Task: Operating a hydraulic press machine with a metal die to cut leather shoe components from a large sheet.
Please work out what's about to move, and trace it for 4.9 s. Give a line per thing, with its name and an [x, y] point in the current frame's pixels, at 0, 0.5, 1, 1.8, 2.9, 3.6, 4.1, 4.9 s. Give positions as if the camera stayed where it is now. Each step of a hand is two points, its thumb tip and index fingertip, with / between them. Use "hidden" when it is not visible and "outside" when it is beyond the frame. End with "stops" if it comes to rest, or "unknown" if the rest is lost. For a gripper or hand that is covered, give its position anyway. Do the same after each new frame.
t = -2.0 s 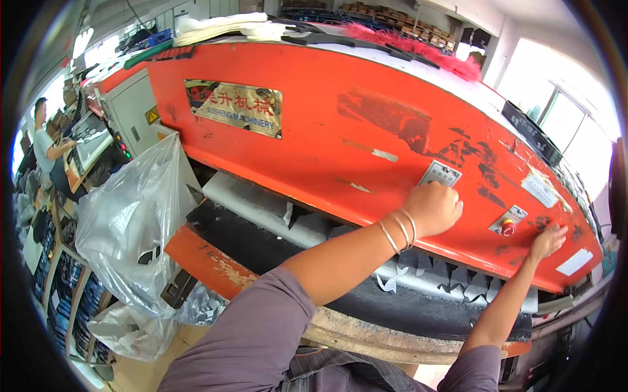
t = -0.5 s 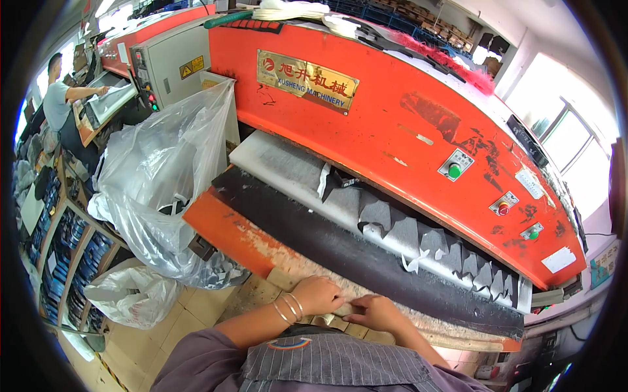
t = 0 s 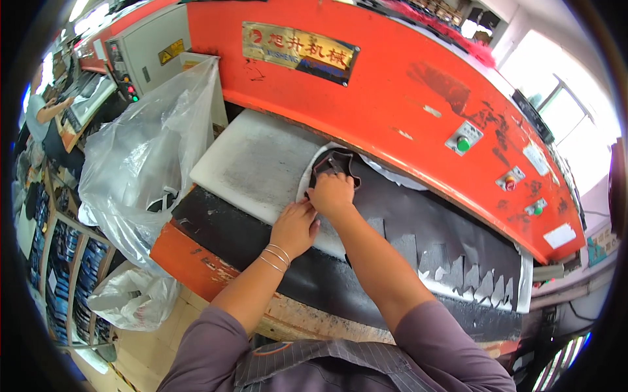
metal cutting die: [335, 169] [407, 215] [373, 236] [373, 191] [367, 193] [372, 190] stops
cut leather piece: hidden [388, 203] [314, 298] [312, 289] stops
left hand: [315, 223]/[316, 207] [350, 239]/[342, 210] [304, 302]/[310, 286] [355, 239]/[351, 222] [349, 237]/[347, 223] [337, 212]/[340, 196] [337, 211]/[340, 194] [332, 208]/[338, 199]
right hand: [308, 192]/[322, 186] [403, 226]/[396, 216] [401, 248]/[397, 241] [376, 216]/[385, 202] [363, 223]/[384, 196] [373, 218]/[395, 184] [363, 216]/[383, 192] [373, 213]/[389, 189]

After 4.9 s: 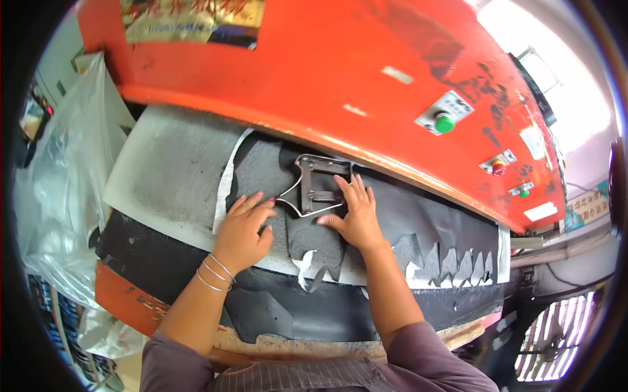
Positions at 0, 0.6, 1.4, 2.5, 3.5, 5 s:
metal cutting die: [318, 185] hidden hidden [367, 178] [427, 246] [363, 207]
sliding press table with white cutting board: [299, 263] [299, 263] [317, 225] [317, 265] stops
left hand: [264, 228]/[271, 216] [486, 172]/[474, 168] unknown
right hand: [323, 222]/[343, 185] [544, 199]/[544, 207] [340, 351]/[345, 336] [380, 187]/[379, 185] [401, 239]/[404, 223] [370, 229]/[380, 216]

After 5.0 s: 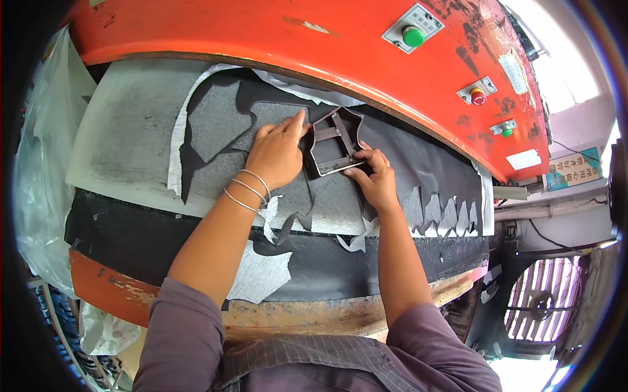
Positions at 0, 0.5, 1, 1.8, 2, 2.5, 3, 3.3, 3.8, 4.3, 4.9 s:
metal cutting die: [335, 143] [349, 138] [355, 141] [365, 147] [368, 149] [352, 134] [416, 241] [413, 234] [399, 157] [388, 152] [380, 150]
cut leather piece: hidden hidden hidden hidden hidden hidden [377, 217] [314, 275] [342, 275] [332, 290] [332, 290]
sliding press table with white cutting board: [289, 227] [289, 227] [289, 227] [315, 200] [314, 199] [312, 222] stops
left hand: [290, 148]/[299, 111] [295, 145]/[303, 108] [489, 136]/[460, 142] [323, 327]/[311, 327] [323, 325]/[306, 324] [308, 193]/[297, 146] [387, 269]/[387, 229] [325, 306]/[318, 289] [390, 312]/[369, 277] [354, 160]/[357, 123] [341, 153]/[349, 116]
right hand: [347, 172]/[357, 157] [354, 172]/[367, 143] [533, 163]/[530, 165] [332, 331]/[333, 319] [341, 339]/[335, 321] [318, 147]/[329, 146] [409, 273]/[402, 263] [430, 243]/[431, 240] [422, 156]/[416, 154] [393, 177]/[403, 163] [377, 182]/[395, 159]

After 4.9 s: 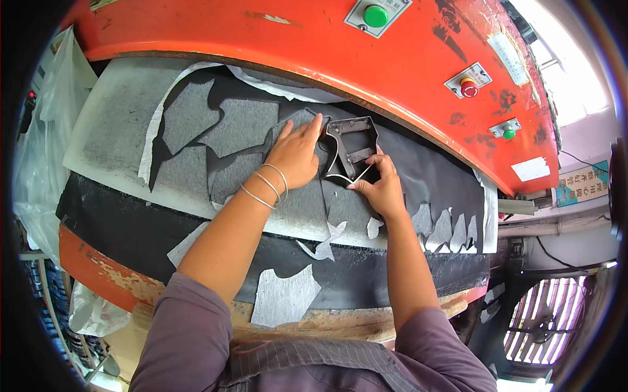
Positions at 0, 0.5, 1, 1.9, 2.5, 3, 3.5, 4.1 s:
metal cutting die: [350, 151] [350, 154] hidden hidden [371, 142] [451, 187] [458, 256] [440, 176]
cut leather piece: hidden hidden hidden hidden hidden [418, 169] [406, 238] [345, 268]
sliding press table with white cutting board: [285, 233] [285, 233] [285, 233] [288, 219] [304, 226] stops
left hand: [306, 153]/[315, 113] [308, 155]/[313, 116] [354, 169]/[350, 152] [317, 365]/[313, 357] [338, 219]/[340, 195] [327, 219]/[325, 191] [432, 272]/[433, 247] [396, 229]/[395, 207]
right hand: [347, 187]/[369, 162] [347, 187]/[369, 160] [533, 213]/[539, 197] [322, 359]/[329, 349] [335, 158]/[356, 141] [443, 182]/[435, 165] [448, 269]/[439, 247] [428, 198]/[425, 176]

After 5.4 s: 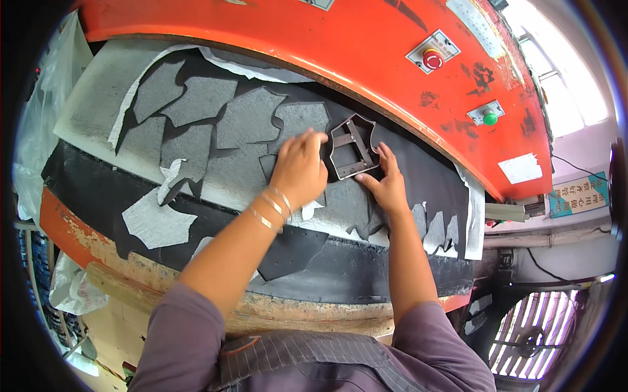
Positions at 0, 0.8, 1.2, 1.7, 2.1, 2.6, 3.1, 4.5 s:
metal cutting die: [352, 147] [358, 146] [378, 167] [378, 167] [378, 167] [378, 167] [419, 149] [412, 172]
cut leather piece: hidden hidden hidden hidden hidden hidden [366, 150] [310, 287]
sliding press table with white cutting board: [265, 218] [265, 218] [265, 218] [265, 218] [283, 211] [293, 222] stops
left hand: [321, 166]/[323, 143] [309, 158]/[320, 136] [315, 95]/[309, 97] [301, 296]/[282, 299] [293, 340]/[286, 340] [331, 251]/[326, 237] [329, 200]/[328, 168] [361, 308]/[341, 278]
right hand: [359, 177]/[377, 149] [359, 177]/[377, 146] [508, 187]/[511, 177] [431, 260]/[451, 242] [298, 347]/[303, 335] [338, 184]/[353, 176] [404, 173]/[393, 173] [425, 171]/[424, 162]

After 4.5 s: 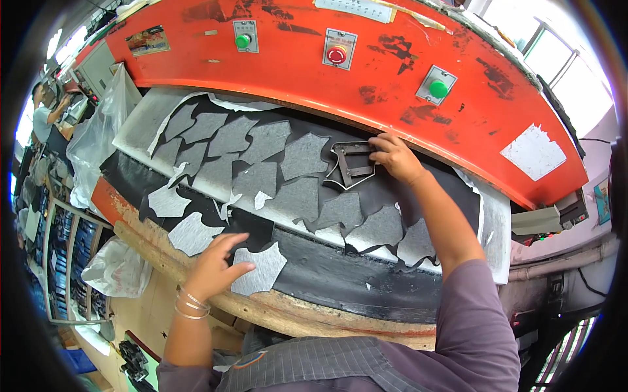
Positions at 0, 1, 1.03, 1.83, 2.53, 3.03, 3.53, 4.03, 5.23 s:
metal cutting die: [351, 165] [335, 153] [335, 153] hidden hidden [323, 167] [373, 175] [322, 284] hidden
cut leather piece: hidden hidden hidden hidden hidden hidden [327, 165] [324, 170] [248, 284]
sliding press table with white cutting board: [285, 227] [285, 227] [285, 227] [285, 227] [255, 227] [232, 217] stops
left hand: [253, 267]/[244, 236] [305, 158]/[310, 134] [305, 158]/[310, 135] [185, 79]/[186, 90] [257, 321]/[252, 319] [315, 235]/[315, 221] [326, 221]/[326, 200] [317, 188]/[309, 161] [205, 263]/[189, 248]
right hand: [377, 166]/[373, 156] [335, 188]/[350, 171] [335, 189]/[350, 171] [430, 149]/[443, 147] [279, 343]/[283, 330] [318, 181]/[340, 164] [380, 174]/[379, 161] [328, 265]/[337, 250] [268, 292]/[261, 273]

